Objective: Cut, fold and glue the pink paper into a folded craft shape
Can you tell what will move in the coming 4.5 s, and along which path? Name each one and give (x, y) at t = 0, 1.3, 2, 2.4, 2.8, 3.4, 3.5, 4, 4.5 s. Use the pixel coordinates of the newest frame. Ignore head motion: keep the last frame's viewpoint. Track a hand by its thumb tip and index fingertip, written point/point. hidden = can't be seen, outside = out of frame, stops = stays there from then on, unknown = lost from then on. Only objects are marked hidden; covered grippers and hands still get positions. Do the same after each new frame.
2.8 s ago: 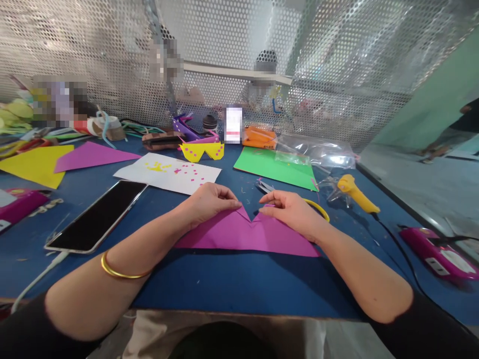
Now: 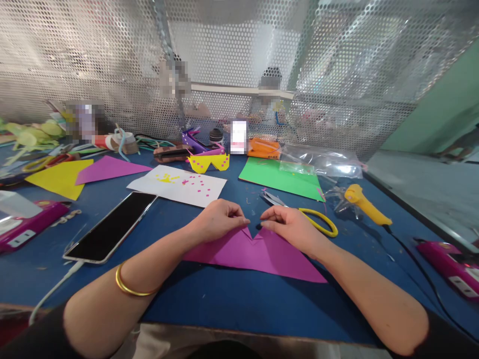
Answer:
left hand: (250, 221)/(243, 228) (252, 224)/(242, 232) (250, 224)/(242, 232) (252, 226)/(242, 233) (251, 224)/(242, 233) (251, 223)/(241, 232) (252, 216)/(237, 229) (241, 206)/(241, 211) unknown

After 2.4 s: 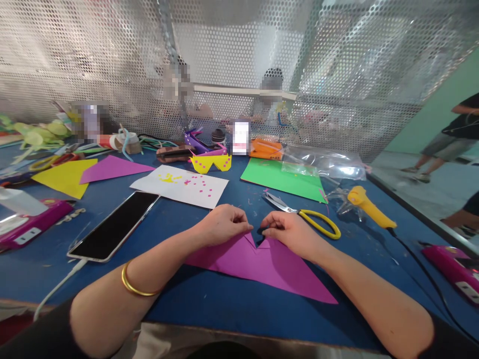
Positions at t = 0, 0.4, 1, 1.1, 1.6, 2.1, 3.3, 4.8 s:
left hand: (254, 227)/(244, 234) (253, 225)/(243, 234) (253, 224)/(242, 233) (254, 217)/(239, 230) (243, 206)/(242, 211) unknown

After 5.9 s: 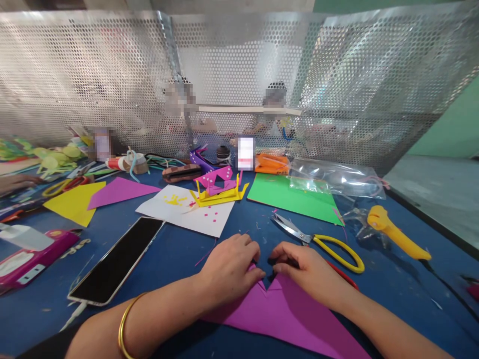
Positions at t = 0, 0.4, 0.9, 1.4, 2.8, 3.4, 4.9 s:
large folded pink paper with V notch: (266, 311) (269, 303) (270, 301) (267, 299) (263, 297) stops
stack of yellow and pink dotted paper glasses: (219, 188) (219, 188) (219, 188) (219, 188) (214, 171) hidden hidden
left hand: (260, 272)/(257, 266) (265, 258)/(261, 262) (266, 260)/(259, 267) (264, 255)/(255, 268) (221, 173)/(219, 167) unknown
right hand: (276, 267)/(271, 265) (278, 261)/(276, 257) (278, 264)/(277, 260) (276, 258)/(277, 255) (274, 264)/(271, 262) stops

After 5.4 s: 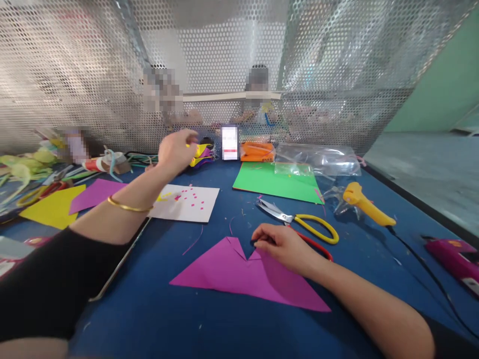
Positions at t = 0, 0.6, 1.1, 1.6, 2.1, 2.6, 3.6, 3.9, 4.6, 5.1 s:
large folded pink paper with V notch: (246, 276) (248, 276) (247, 272) (246, 269) (245, 267) (245, 269) (239, 298) (241, 303) (240, 304) (244, 290)
left hand: (203, 150)/(201, 143) (250, 244)/(239, 249) (246, 242)/(240, 249) (242, 239)/(238, 243) (230, 239)/(231, 222) (204, 312)/(206, 263) (225, 321)/(235, 302) (229, 330)/(237, 313) (229, 318)/(238, 313) (196, 303)/(212, 287)
right hand: (257, 245)/(253, 246) (255, 241)/(255, 241) (257, 251)/(255, 240) (258, 253)/(256, 238) (263, 251)/(257, 235) (296, 300)/(289, 270) (276, 324)/(258, 304) (262, 340)/(244, 312) (341, 327)/(325, 313) (284, 312)/(267, 307)

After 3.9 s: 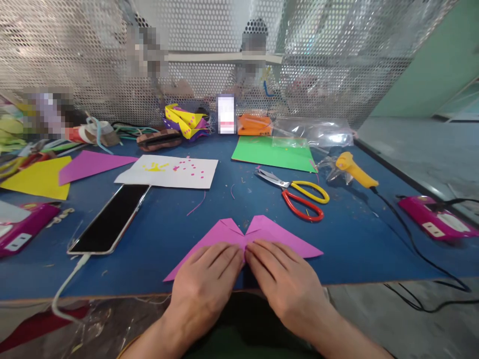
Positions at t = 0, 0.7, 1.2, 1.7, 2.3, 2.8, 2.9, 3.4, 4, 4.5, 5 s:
large folded pink paper with V notch: (245, 244) (244, 244) (247, 236) (249, 235) (249, 235) (248, 234) (248, 235) (248, 236) (252, 246) (252, 245) (251, 242)
left hand: (236, 264)/(241, 255) (235, 256)/(241, 254) (204, 249)/(217, 237) (268, 283)/(257, 287) (250, 258)/(253, 284) (176, 229)/(177, 226) (206, 237)/(206, 225) (243, 249)/(246, 247) (247, 261)/(252, 262) (251, 252)/(254, 260) (248, 247)/(247, 262)
right hand: (264, 269)/(247, 254) (328, 255)/(315, 246) (281, 251)/(267, 250) (264, 261)/(280, 290) (255, 273)/(269, 300) (282, 249)/(279, 240) (276, 248)/(271, 241) (276, 253)/(265, 249) (270, 258)/(261, 260) (273, 254)/(265, 261) (269, 253)/(268, 265)

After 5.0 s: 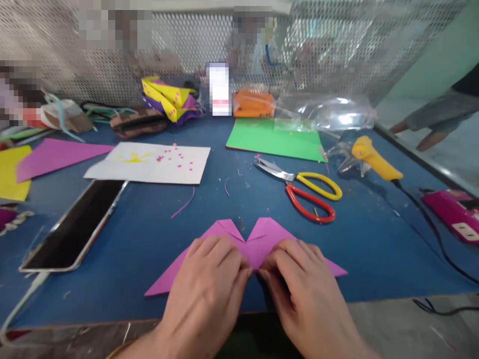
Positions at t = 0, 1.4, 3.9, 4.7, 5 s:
left hand: (244, 260)/(243, 278) (238, 259)/(238, 269) (239, 257)/(239, 268) (244, 261)/(244, 275) (245, 262)/(243, 276)
right hand: (269, 265)/(268, 279) (263, 260)/(268, 267) (274, 255)/(268, 262) (285, 264)/(282, 273) (287, 258)/(288, 270)

